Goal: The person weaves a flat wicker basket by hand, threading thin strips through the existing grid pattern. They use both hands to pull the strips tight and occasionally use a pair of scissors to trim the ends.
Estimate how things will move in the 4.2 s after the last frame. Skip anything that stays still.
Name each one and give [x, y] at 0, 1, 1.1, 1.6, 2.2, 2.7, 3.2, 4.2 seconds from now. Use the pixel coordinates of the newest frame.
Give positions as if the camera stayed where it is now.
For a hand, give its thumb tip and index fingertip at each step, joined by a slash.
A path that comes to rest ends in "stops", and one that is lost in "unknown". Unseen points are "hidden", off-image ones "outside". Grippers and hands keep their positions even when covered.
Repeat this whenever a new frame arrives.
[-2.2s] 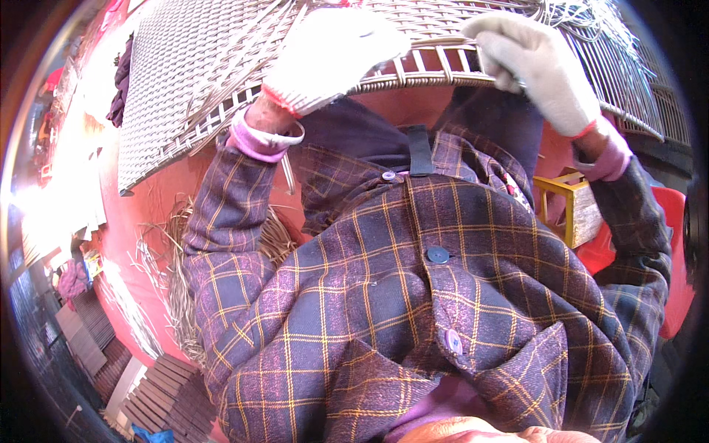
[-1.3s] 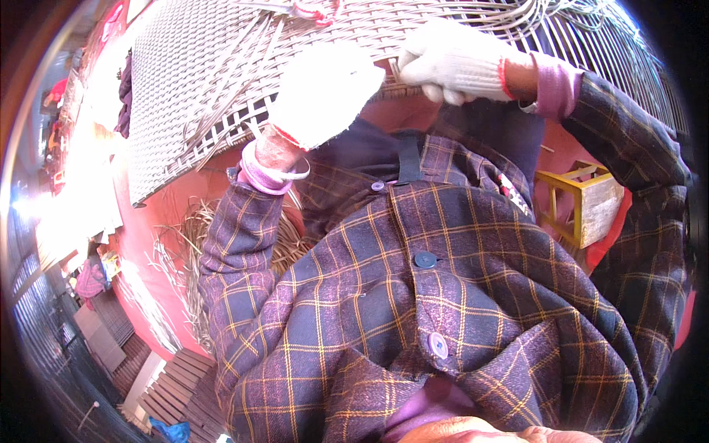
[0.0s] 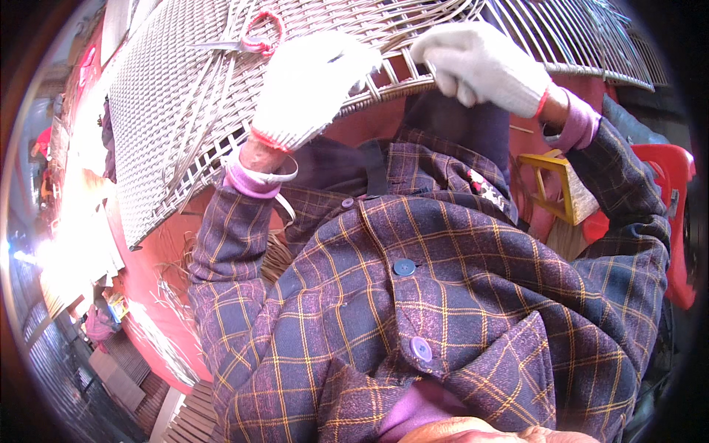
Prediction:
long flat wicker strip: [397, 51] [421, 55] [421, 58] [443, 76] [441, 68] [422, 56] [385, 69] [343, 30]
left hand: [356, 79]/[365, 65] [346, 78]/[356, 63] [350, 75]/[360, 61] [401, 88]/[403, 73] [386, 93]/[398, 79] [367, 66]/[378, 71] [335, 76]/[344, 58] [237, 92]/[254, 67]
right hand: [429, 48]/[412, 53] [484, 49]/[482, 53] [483, 47]/[480, 51] [479, 63]/[478, 55] [471, 61]/[482, 61] [481, 36]/[482, 27] [409, 82]/[390, 57] [419, 61]/[410, 61]

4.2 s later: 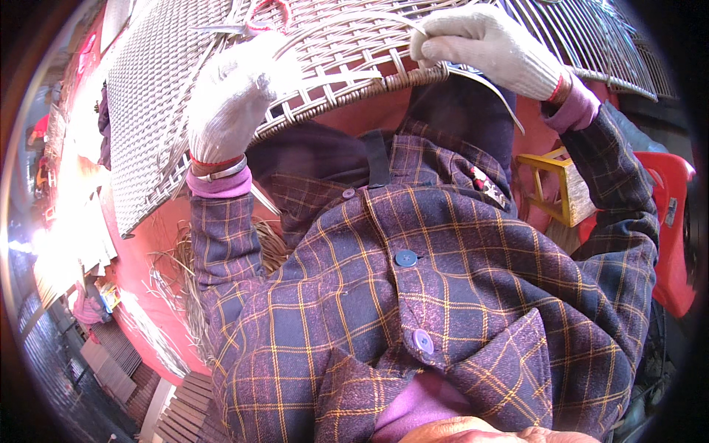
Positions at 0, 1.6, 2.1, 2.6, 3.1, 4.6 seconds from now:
long flat wicker strip: [354, 18] [275, 94] [95, 72] [117, 75] [181, 142] [391, 59]
left hand: [240, 75]/[259, 51] [91, 125]/[120, 126] [82, 146]/[102, 113] [89, 155]/[112, 107] [96, 149]/[107, 132] [347, 85]/[359, 69]
right hand: [429, 53]/[420, 53] outside outside [591, 35]/[591, 44] [402, 4]/[424, 14] [442, 65]/[436, 54]

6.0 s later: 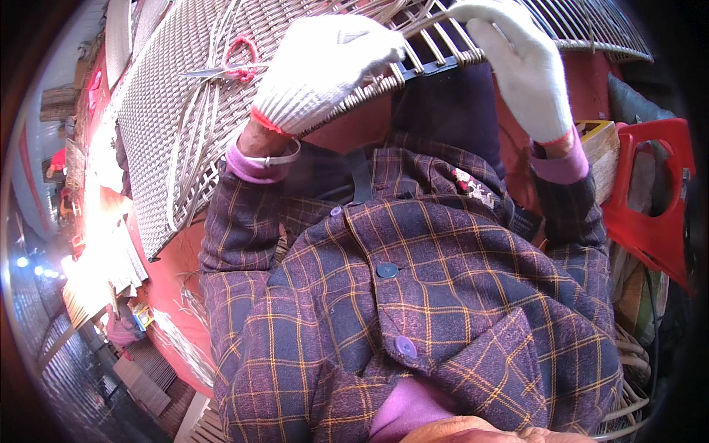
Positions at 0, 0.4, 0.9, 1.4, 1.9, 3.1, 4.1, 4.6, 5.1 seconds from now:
long flat wicker strip: [423, 24] [390, 66] [406, 61] [497, 23] [436, 45] [460, 38] [429, 51] [413, 53] [412, 60]
left hand: [391, 67]/[399, 51] [356, 91]/[375, 73] [375, 80]/[393, 61] [442, 47]/[447, 42] [401, 62]/[411, 50] [389, 56]/[399, 42] [287, 117]/[287, 95] [335, 100]/[332, 79] [352, 114]/[337, 89]
right hand: [469, 30]/[459, 19] [427, 40]/[411, 30] [428, 43]/[431, 38] [546, 18]/[541, 13] [470, 41]/[453, 30] [513, 29]/[508, 23] unknown

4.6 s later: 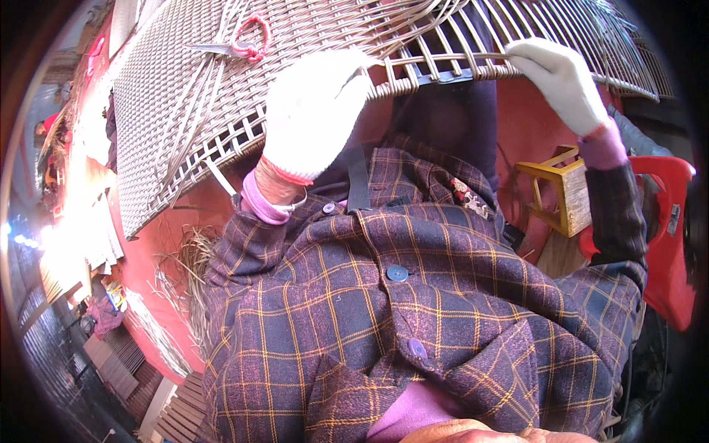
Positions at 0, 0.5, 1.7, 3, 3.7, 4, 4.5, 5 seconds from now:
long flat wicker strip: [443, 58] [442, 64] [447, 83] [439, 50] [180, 227] [298, 101] [276, 110] [302, 97]
left hand: [358, 89]/[360, 67] [372, 107]/[363, 78] [385, 106]/[370, 88] [331, 93]/[329, 83] [215, 190]/[215, 174] [187, 167]/[183, 153] [177, 156]/[171, 146] [183, 154]/[176, 141]
right hand: [529, 60]/[520, 48] [544, 73]/[546, 84] [553, 37]/[550, 40] unknown

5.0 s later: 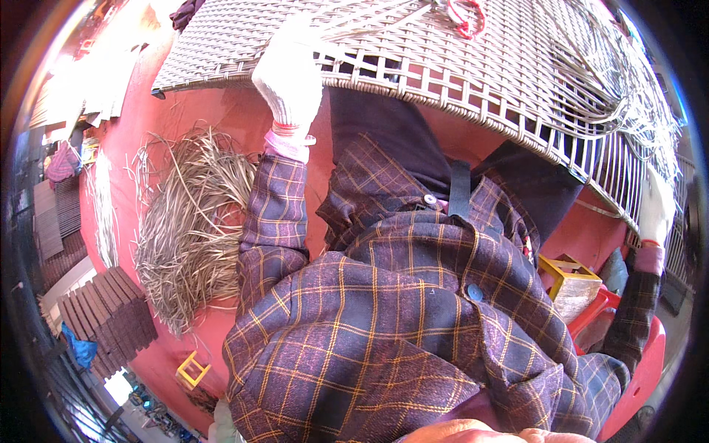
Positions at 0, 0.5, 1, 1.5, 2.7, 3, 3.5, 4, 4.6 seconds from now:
long flat wicker strip: [443, 85] [462, 90] [447, 81] [464, 86] hidden hidden hidden hidden hidden
left hand: [308, 41]/[312, 25] [308, 55]/[315, 40] [315, 29]/[317, 20] [337, 58]/[331, 42] [259, 81]/[251, 63] [258, 75]/[249, 58] [420, 108]/[435, 73] [422, 108]/[435, 80] [453, 119]/[468, 91]
right hand: [649, 184]/[650, 172] [570, 143]/[575, 143] [600, 136]/[584, 147] [609, 149]/[616, 135] [316, 76]/[308, 54] [310, 82]/[300, 62] [474, 116]/[476, 82] [472, 122]/[474, 100] [478, 120]/[484, 100]

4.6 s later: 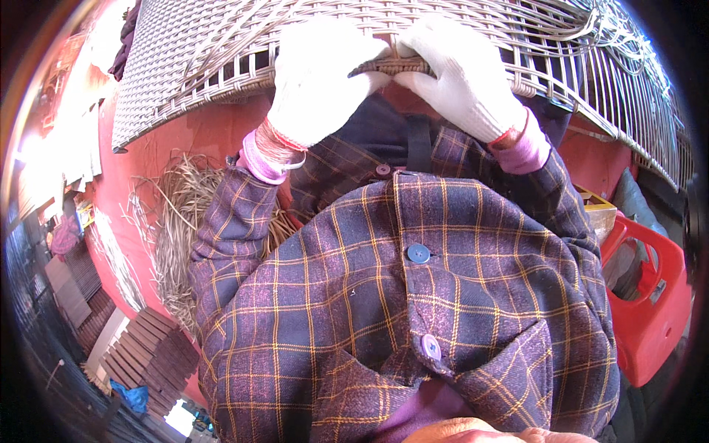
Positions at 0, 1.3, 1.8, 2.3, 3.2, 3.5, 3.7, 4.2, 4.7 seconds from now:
bunch of loose wicker strips: [238, 39] [238, 39] [238, 39] [194, 55] [194, 53] [199, 53] [203, 51] [195, 51] [136, 104]
left hand: [379, 80]/[382, 44] [437, 84]/[443, 64] [400, 78]/[393, 58] [254, 108]/[246, 102] [261, 117]/[248, 108] [181, 129]/[170, 122] [148, 134]/[135, 125] [152, 117]/[146, 99] [150, 116]/[138, 104]
right hand: [407, 72]/[404, 47] [468, 85]/[465, 58] [483, 73]/[476, 51] [224, 69]/[212, 63] [213, 44]/[213, 37] [218, 43]/[217, 36] [222, 42]/[222, 34] [225, 31]/[225, 21] [162, 92]/[162, 90]

